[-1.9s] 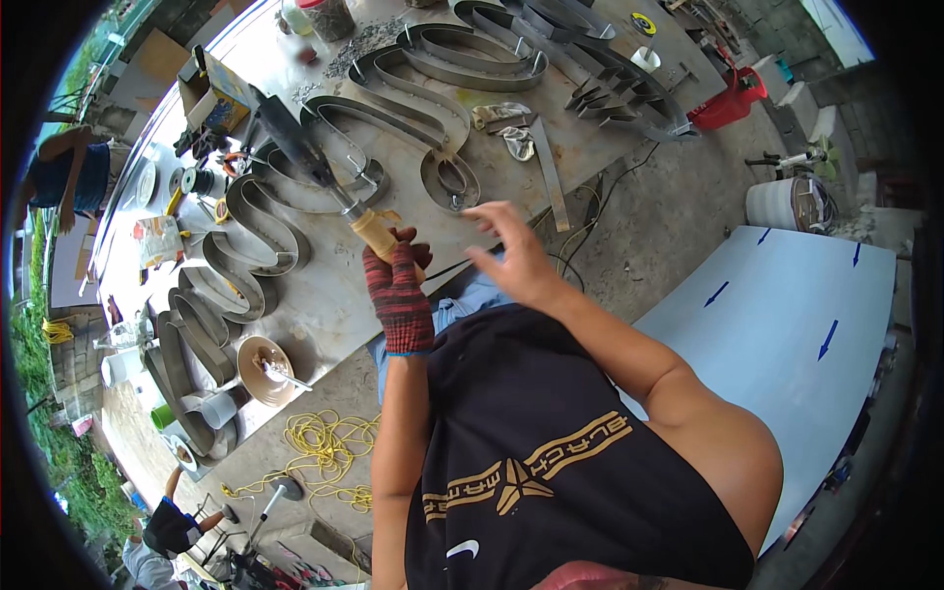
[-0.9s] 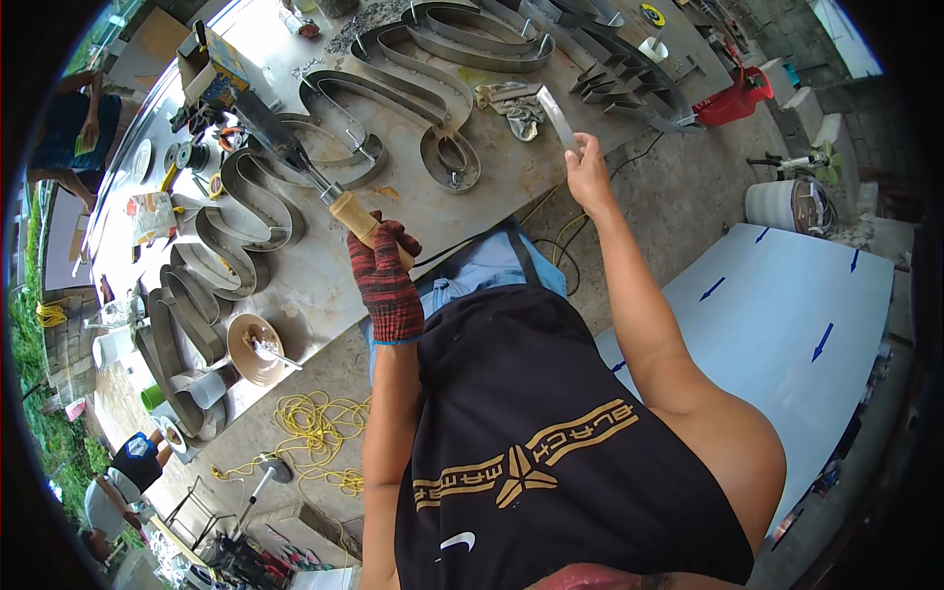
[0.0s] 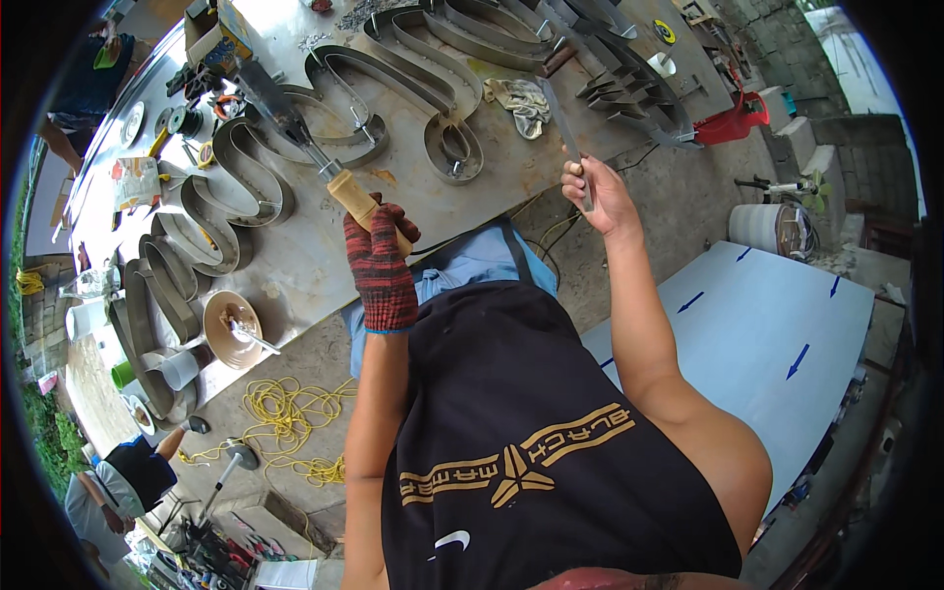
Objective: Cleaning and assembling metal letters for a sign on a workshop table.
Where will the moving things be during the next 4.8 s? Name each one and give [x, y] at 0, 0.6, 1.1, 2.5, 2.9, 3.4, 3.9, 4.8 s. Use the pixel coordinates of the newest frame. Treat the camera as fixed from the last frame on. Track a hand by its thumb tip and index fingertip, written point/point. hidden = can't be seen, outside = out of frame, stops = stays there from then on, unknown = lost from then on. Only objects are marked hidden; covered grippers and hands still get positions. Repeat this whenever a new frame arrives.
metal try square: [562, 125] [561, 128] [569, 136] [536, 152] stops
right hand: [584, 162]/[568, 152] [589, 169]/[563, 159] [575, 166]/[585, 154] [549, 177]/[537, 178] [556, 183]/[562, 177] [582, 150]/[587, 139] [570, 82]/[573, 71] [540, 132]/[547, 122]

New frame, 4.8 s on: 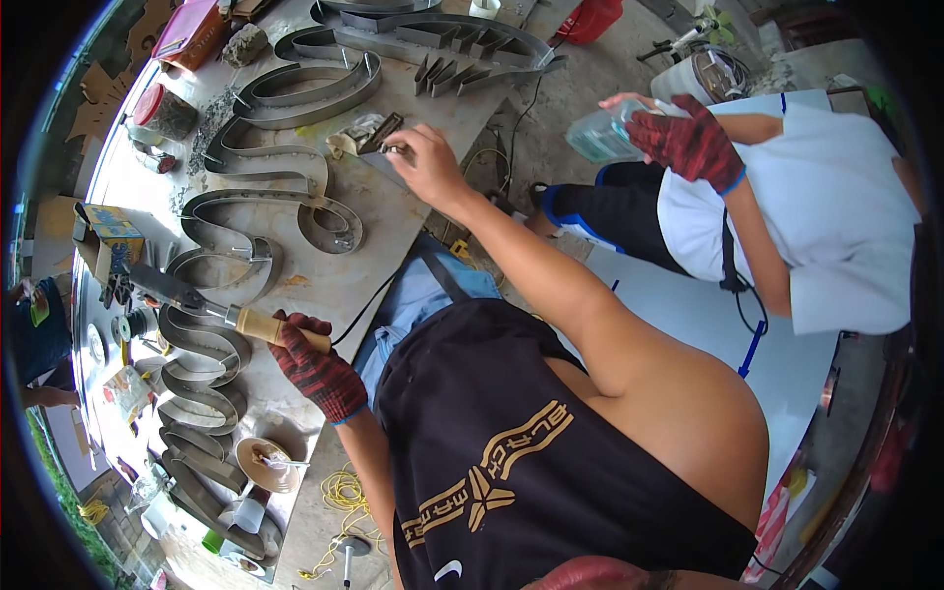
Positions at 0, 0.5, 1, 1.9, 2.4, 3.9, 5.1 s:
soldering iron with wooden handle: [214, 308] [219, 302] [222, 317] [220, 329] [218, 325] [214, 332] [222, 355]
white dispenser pump with tube: [658, 106] [658, 106] [658, 106] [658, 106] [408, 49] [222, 191] [321, 307]
left hand: [284, 326]/[280, 311] [289, 321]/[287, 305] [291, 332]/[289, 317] [291, 338]/[287, 324] [290, 333]/[285, 319] [287, 340]/[279, 326] [294, 359]/[285, 347]
right hand: [391, 158]/[391, 145] [544, 136]/[567, 132] [417, 107]/[424, 83] [445, 108]/[393, 67] [429, 88]/[404, 63] [255, 169]/[213, 165] [327, 310]/[307, 298]

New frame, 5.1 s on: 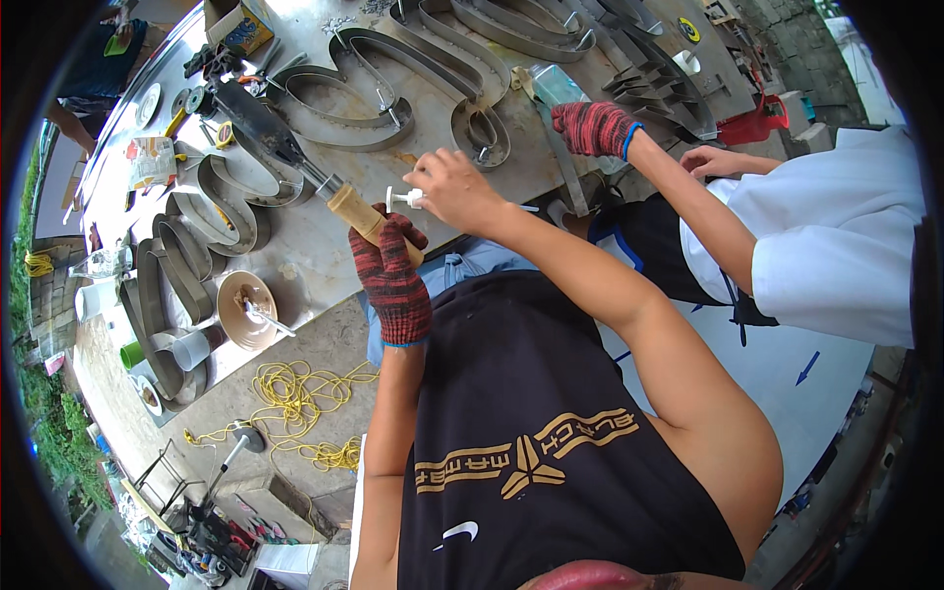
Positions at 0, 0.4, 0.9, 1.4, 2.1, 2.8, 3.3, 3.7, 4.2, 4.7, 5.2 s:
soldering iron with wooden handle: [311, 171] [317, 161] [322, 152] [321, 156] [334, 126] [391, 76] [415, 69] [424, 79] [438, 79] [427, 82] [437, 79]
stained white rag: [522, 81] [522, 81] [522, 81] [522, 81] [522, 81] [522, 81] [522, 81] [522, 81] [522, 81] [502, 64] [513, 66]
white dispenser pump with tube: [419, 199] [452, 207] stops
left hand: [389, 222]/[378, 207] [394, 213]/[383, 198] [399, 205]/[388, 190] [396, 206]/[387, 192] [408, 182]/[394, 170] [449, 129]/[435, 125] [456, 113]/[436, 113] [459, 123]/[439, 122] stops
right hand: [423, 205]/[412, 183] [483, 178]/[477, 154] [550, 200]/[547, 179] [557, 163]/[550, 143] [590, 148]/[585, 123] [541, 160]/[545, 131] [553, 135]/[573, 113] [540, 121]/[552, 94] [524, 102]/[516, 76] [521, 93]/[502, 78] [534, 107]/[526, 95]

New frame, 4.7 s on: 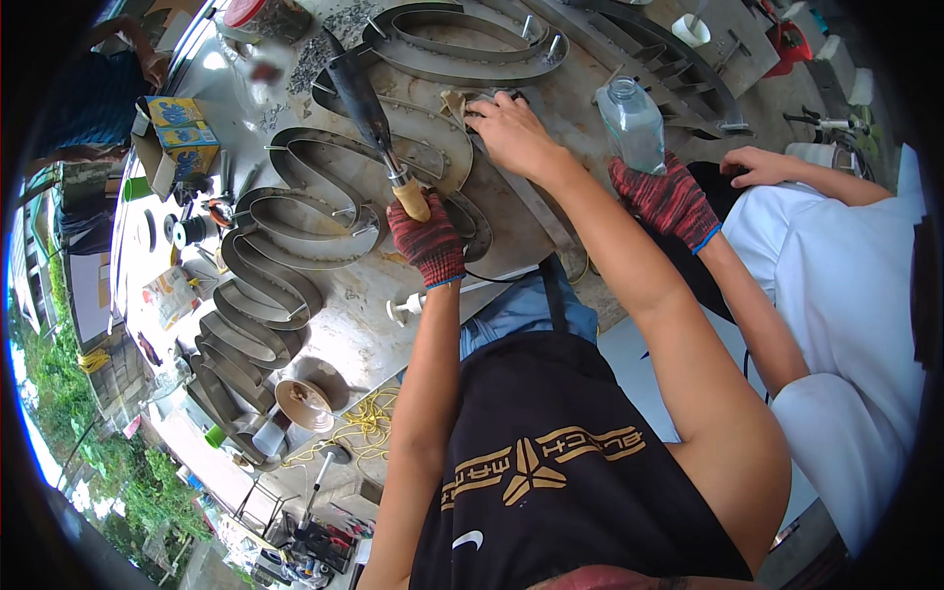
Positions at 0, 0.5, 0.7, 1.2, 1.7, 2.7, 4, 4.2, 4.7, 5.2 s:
soldering iron with wooden handle: [388, 156] [395, 152] [389, 159] [385, 178] [385, 167] [351, 178] [345, 182] stops
metal try square: [519, 187] [519, 187] [519, 187] [519, 187] [519, 187] [506, 170] [534, 208] [544, 206] [498, 188] [528, 169]
stained white rag: [463, 105] [476, 106] [476, 106] [476, 106] [476, 106] [486, 108] [491, 165] [483, 164] [471, 156] [492, 134]
left hand: [431, 195]/[413, 195] [431, 196]/[413, 195] [424, 199]/[406, 200] [433, 222]/[405, 222] [429, 219]/[408, 212] [423, 215]/[406, 207] stops
right hand: [496, 134]/[470, 119] [511, 161]/[499, 147] [505, 208]/[501, 195] [491, 225]/[495, 211] [476, 201]/[481, 200] [516, 183]/[523, 158] [561, 202]/[540, 187] [574, 208]/[554, 188] [511, 181]/[503, 172] [550, 163]/[549, 154]

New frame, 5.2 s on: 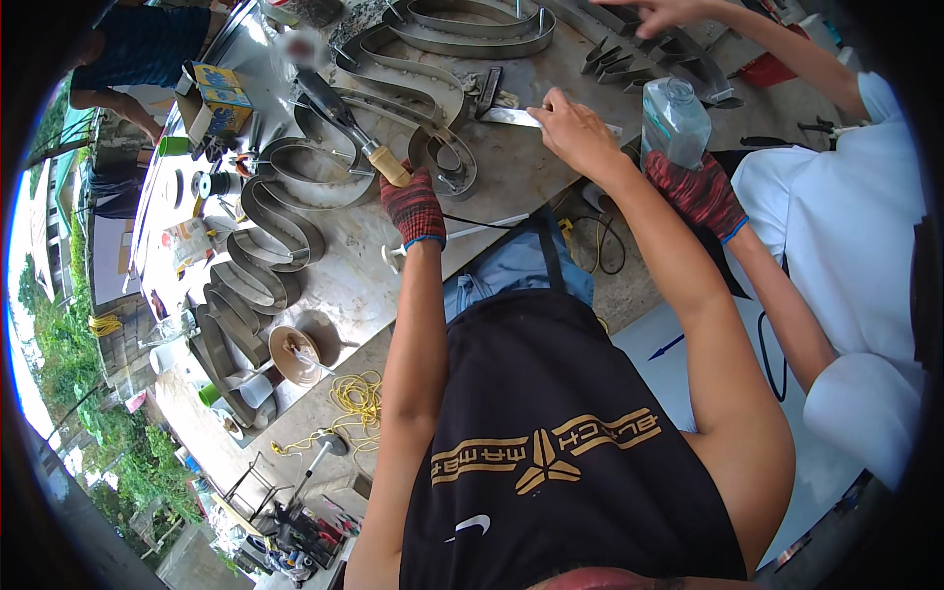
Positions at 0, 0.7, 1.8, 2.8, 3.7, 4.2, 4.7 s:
soldering iron with wooden handle: [358, 137] [362, 136] [346, 137] [338, 134] stops
metal try square: [515, 118] [513, 114] [478, 105] [486, 79] [526, 102] [479, 90] [468, 88]
stained white rag: [488, 97] [489, 84] [457, 68] hidden [517, 72] [455, 62] hidden
right hand: [539, 120]/[540, 114] [540, 121]/[537, 112] [493, 112]/[488, 100] [510, 94]/[507, 86] [554, 127]/[550, 107] [500, 99]/[496, 86] [487, 96]/[476, 82]

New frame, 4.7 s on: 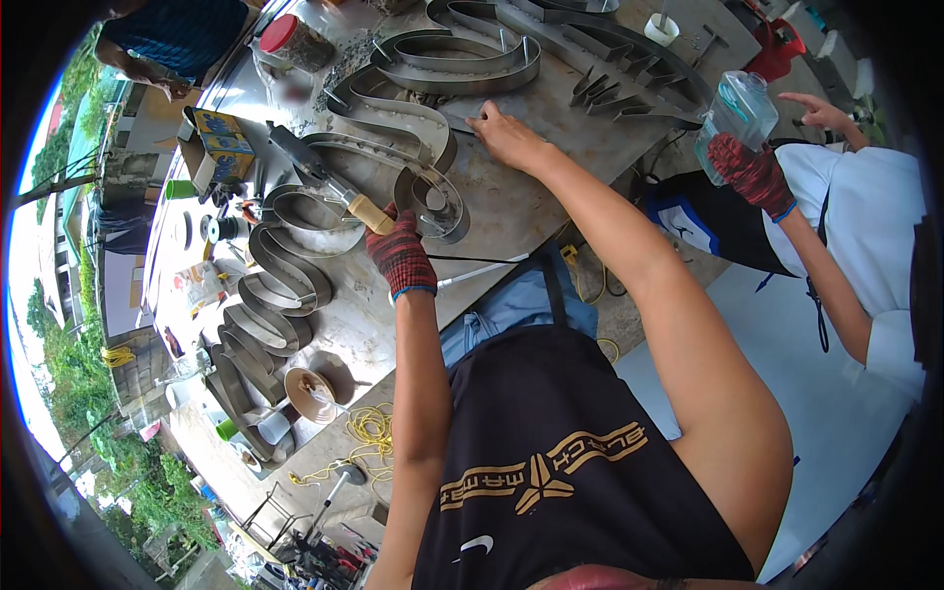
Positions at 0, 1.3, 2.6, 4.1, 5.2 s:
soldering iron with wooden handle: [336, 186] [338, 181] [354, 184] [375, 186] [359, 235]
metal try square: [462, 128] [534, 194] [564, 226] [579, 171] [604, 186]
stained white rag: hidden [511, 150] [523, 170] [553, 145] [560, 141]
left hand: [408, 209]/[394, 203] [412, 206]/[397, 201] [423, 210]/[408, 204] [436, 214]/[420, 206] [435, 278]/[418, 270]
right hand: [481, 134]/[469, 121] [566, 216]/[557, 194] [598, 248]/[590, 227] [601, 198]/[595, 175] [612, 204]/[598, 198]

